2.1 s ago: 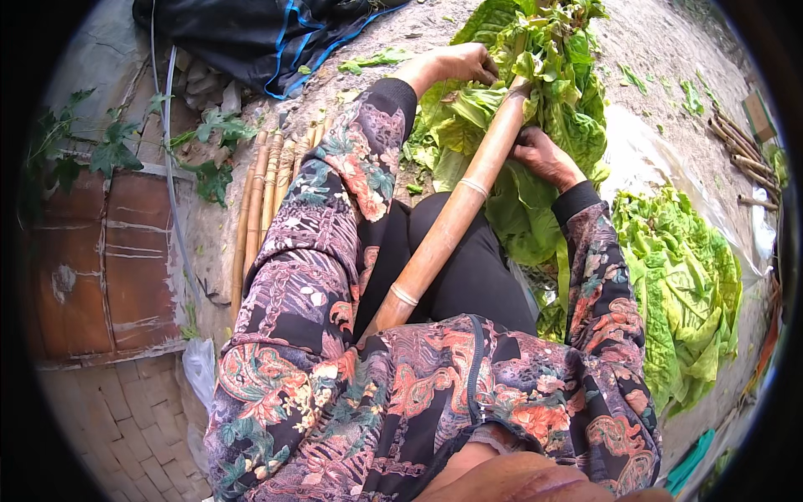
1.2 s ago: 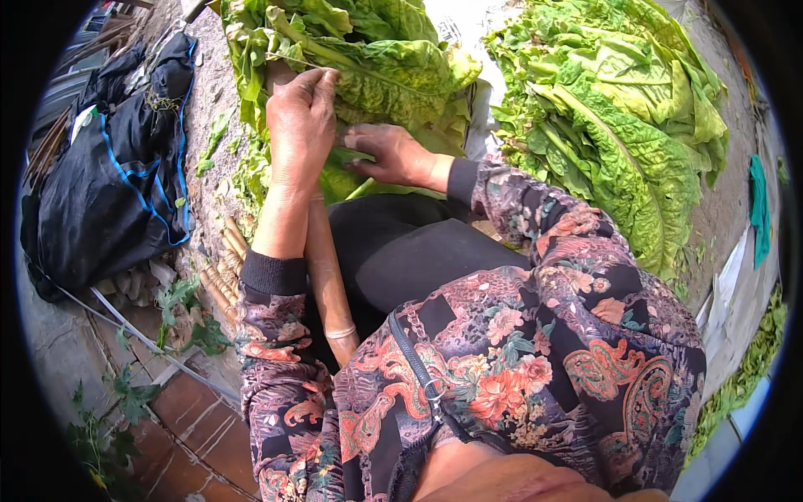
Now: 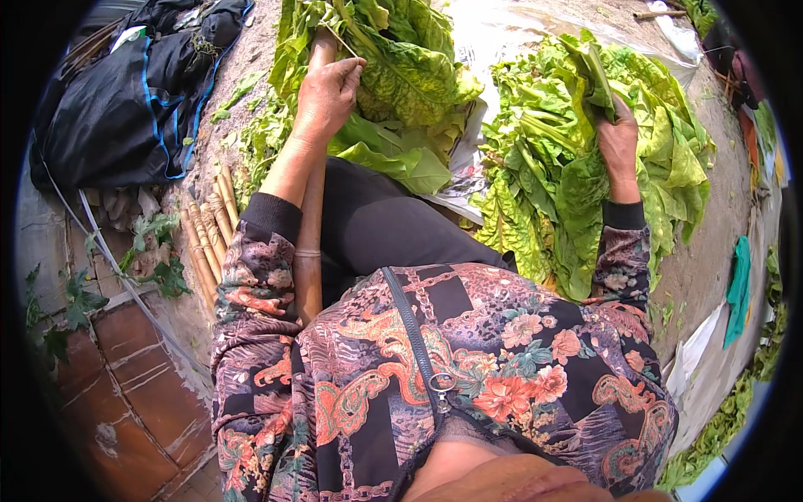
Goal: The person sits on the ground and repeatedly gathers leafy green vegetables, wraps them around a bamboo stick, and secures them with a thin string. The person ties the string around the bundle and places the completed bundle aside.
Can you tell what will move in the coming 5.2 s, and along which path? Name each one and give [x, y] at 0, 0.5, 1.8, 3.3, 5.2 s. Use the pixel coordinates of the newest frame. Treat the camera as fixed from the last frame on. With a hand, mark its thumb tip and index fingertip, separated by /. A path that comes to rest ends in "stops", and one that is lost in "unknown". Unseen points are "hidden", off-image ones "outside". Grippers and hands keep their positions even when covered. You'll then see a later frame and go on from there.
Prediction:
thin string: [345, 45] hidden hidden [334, 39] [309, 100]
large green leaf bunch: [590, 113] [469, 13] [403, 72] hidden hidden
left hand: [360, 68]/[361, 63] outside [314, 18]/[320, 17] [338, 53]/[340, 50] [296, 136]/[301, 137]
right hand: [596, 107]/[594, 89] [399, 21]/[380, 10] outside [580, 72]/[589, 41] [488, 169]/[490, 147]

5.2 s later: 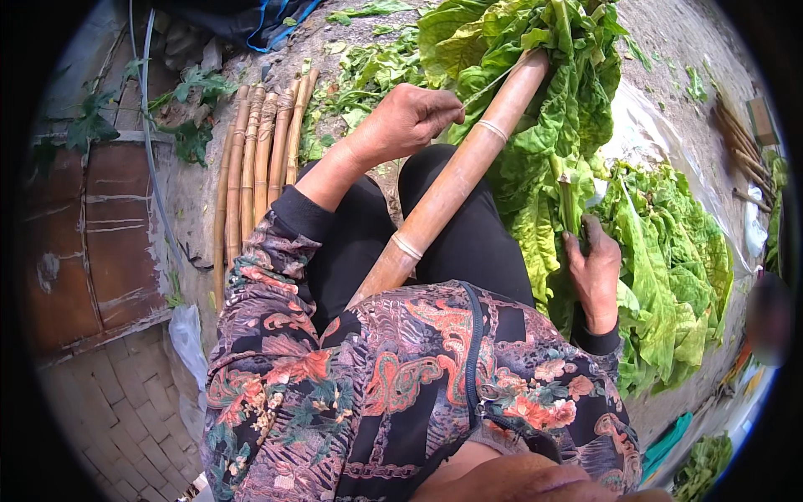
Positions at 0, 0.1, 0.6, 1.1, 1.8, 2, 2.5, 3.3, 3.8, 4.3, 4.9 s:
thin string: [487, 88] [485, 79] [491, 84] [521, 95] [561, 113] [567, 119] [574, 135] [580, 129] [572, 114] hidden hidden
large green leaf bunch: [565, 232] [576, 248] [523, 188] [518, 163] hidden hidden hidden hidden hidden hidden hidden
yellow-green leaf: hidden hidden hidden hidden [567, 219] [578, 206] [578, 206] [578, 206] [578, 206] hidden hidden
large green leaf bunch: hidden hidden hidden hidden hidden [663, 296] [681, 328] [672, 289] [687, 286] [677, 148] [587, 145]
left hand: [457, 109]/[456, 111] [452, 102]/[452, 104] [465, 111]/[465, 114] [473, 59]/[475, 57] [559, 169]/[563, 167] [568, 170]/[567, 168] [573, 163]/[573, 163] [581, 164]/[579, 164] [578, 156]/[578, 156] [582, 76]/[575, 67] [484, 70]/[482, 74]
right hand: [571, 235]/[583, 219] [577, 248]/[586, 248] [513, 143]/[516, 142] [507, 103]/[505, 85] [565, 147]/[578, 132] [628, 210]/[643, 201] [670, 293]/[680, 285] [653, 274]/[662, 266] [676, 276]/[679, 270] [593, 86]/[586, 70] [530, 109]/[573, 93]

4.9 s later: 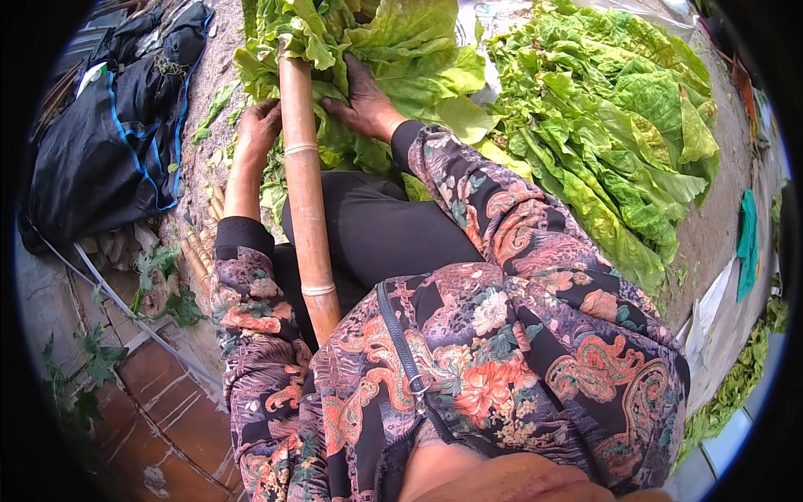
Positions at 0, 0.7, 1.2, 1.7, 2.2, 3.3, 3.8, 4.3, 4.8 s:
thin string: hidden [221, 250] [237, 212] [242, 221] [248, 217] [247, 233] [264, 239] [251, 213] [244, 225]
left hand: [282, 103]/[288, 104] [203, 228]/[201, 203] [246, 231]/[243, 224] [238, 233]/[234, 223] [232, 238]/[230, 232] [237, 243]/[238, 241] [202, 355]/[199, 350] [239, 246]/[228, 235] [201, 262]/[206, 264]
right hand: [330, 96]/[352, 47] [239, 195]/[206, 182] [232, 170]/[232, 168] [244, 212]/[226, 202] [249, 196]/[246, 194] [254, 215]/[237, 206] [250, 196]/[254, 194] [244, 183]/[255, 188] [243, 187]/[250, 187]

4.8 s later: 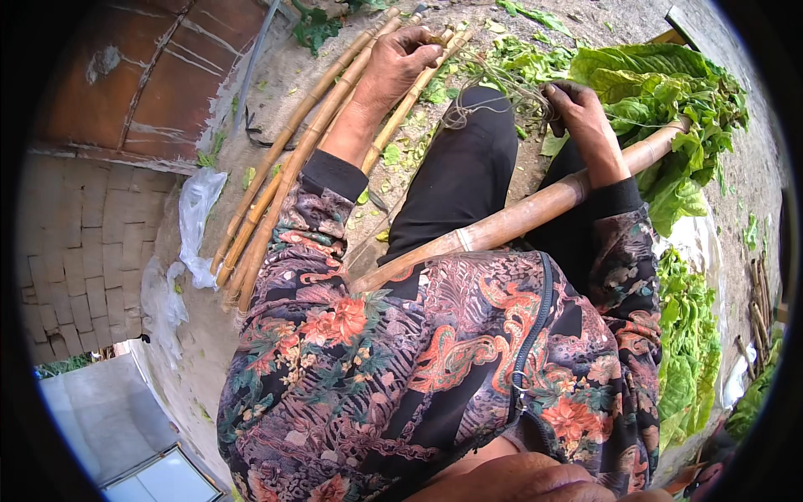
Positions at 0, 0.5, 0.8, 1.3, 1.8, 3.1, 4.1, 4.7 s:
thin string: [502, 94] [534, 106] [515, 82] [349, 116] [510, 109] [626, 117] hidden [660, 196]
large green leaf bunch: hidden hidden hidden hidden hidden hidden [626, 372] [622, 356]
left hand: [438, 50]/[432, 56] [522, 102]/[531, 82] [452, 51]/[453, 47] [184, 159]/[194, 158] [263, 220]/[256, 224] [607, 106]/[613, 114] [579, 93]/[585, 100] [653, 194]/[667, 203]
right hand: [547, 85]/[540, 90] [552, 85]/[546, 81] [579, 69]/[575, 72] [544, 102]/[545, 103] [544, 111]/[547, 113] [693, 153]/[698, 156] [634, 278]/[652, 281] [608, 358]/[622, 361]

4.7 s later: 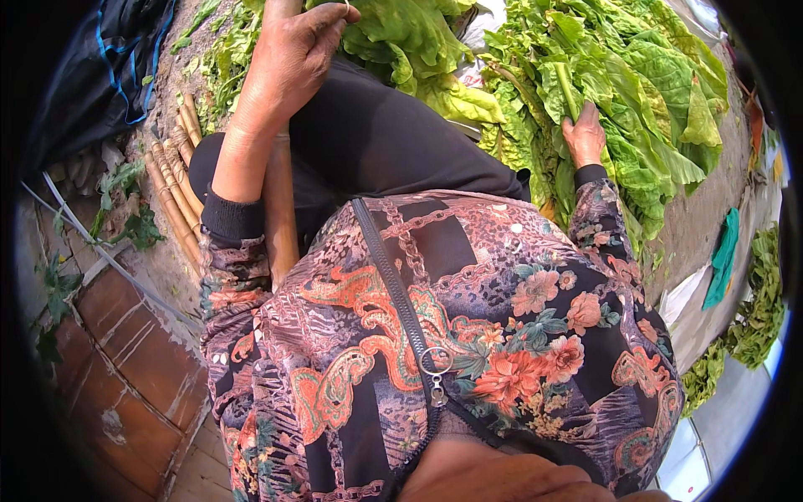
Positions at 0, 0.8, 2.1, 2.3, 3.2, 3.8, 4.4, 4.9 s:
thin string: [346, 8] outside [284, 18] [312, 19] hidden hidden hidden hidden
large green leaf bunch: [571, 107] [474, 64] [383, 35] [411, 47] [406, 32] [406, 32] [406, 32] hidden
large green leaf bunch: hidden hidden hidden hidden [528, 165] [520, 146] [607, 95] [415, 36]
left hand: [339, 18]/outside [419, 38]/[398, 12] [264, 65]/[270, 64] [289, 32]/[290, 32] outside outside outside outside
right hand: [568, 118]/[581, 106] [508, 114]/[507, 100] outside [349, 3]/outside [524, 112]/[529, 110] [529, 145]/[541, 133] [604, 158]/[599, 127] [506, 113]/[467, 77]

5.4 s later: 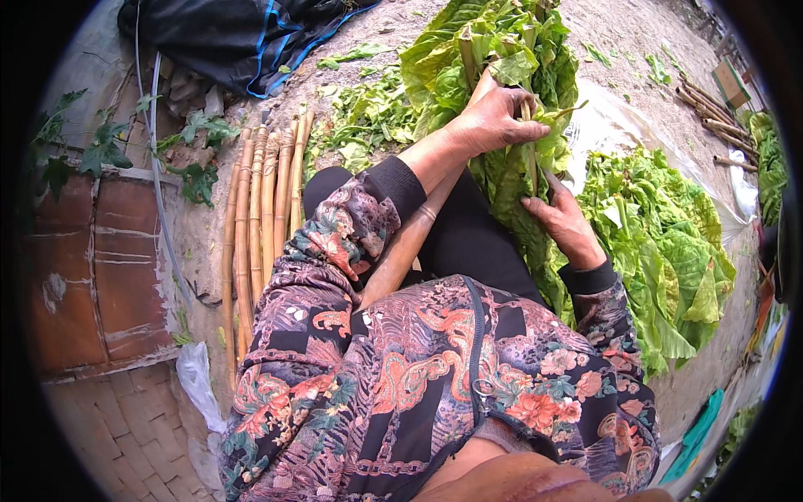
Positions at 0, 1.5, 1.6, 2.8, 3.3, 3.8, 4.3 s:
thin string: hidden [535, 128] [531, 127] [522, 111] [502, 106] [505, 103] hidden
large green leaf bunch: [527, 176] [574, 174] [574, 172] [557, 172] stops
long crinkled green leaf: hidden hidden hidden [620, 291] [659, 295] [647, 321] [647, 321]
left hand: [547, 133]/[535, 120] [529, 141]/[529, 142] [530, 149]/[529, 147] [521, 132]/[521, 129] [501, 124]/[501, 122] [503, 120]/[506, 117] [512, 125]/[512, 129]
right hand: [528, 195]/[536, 158] [503, 176]/[529, 143] [516, 182]/[538, 151] [603, 311]/[611, 299] [653, 284]/[676, 274] [531, 284]/[552, 264] [570, 282]/[570, 275]

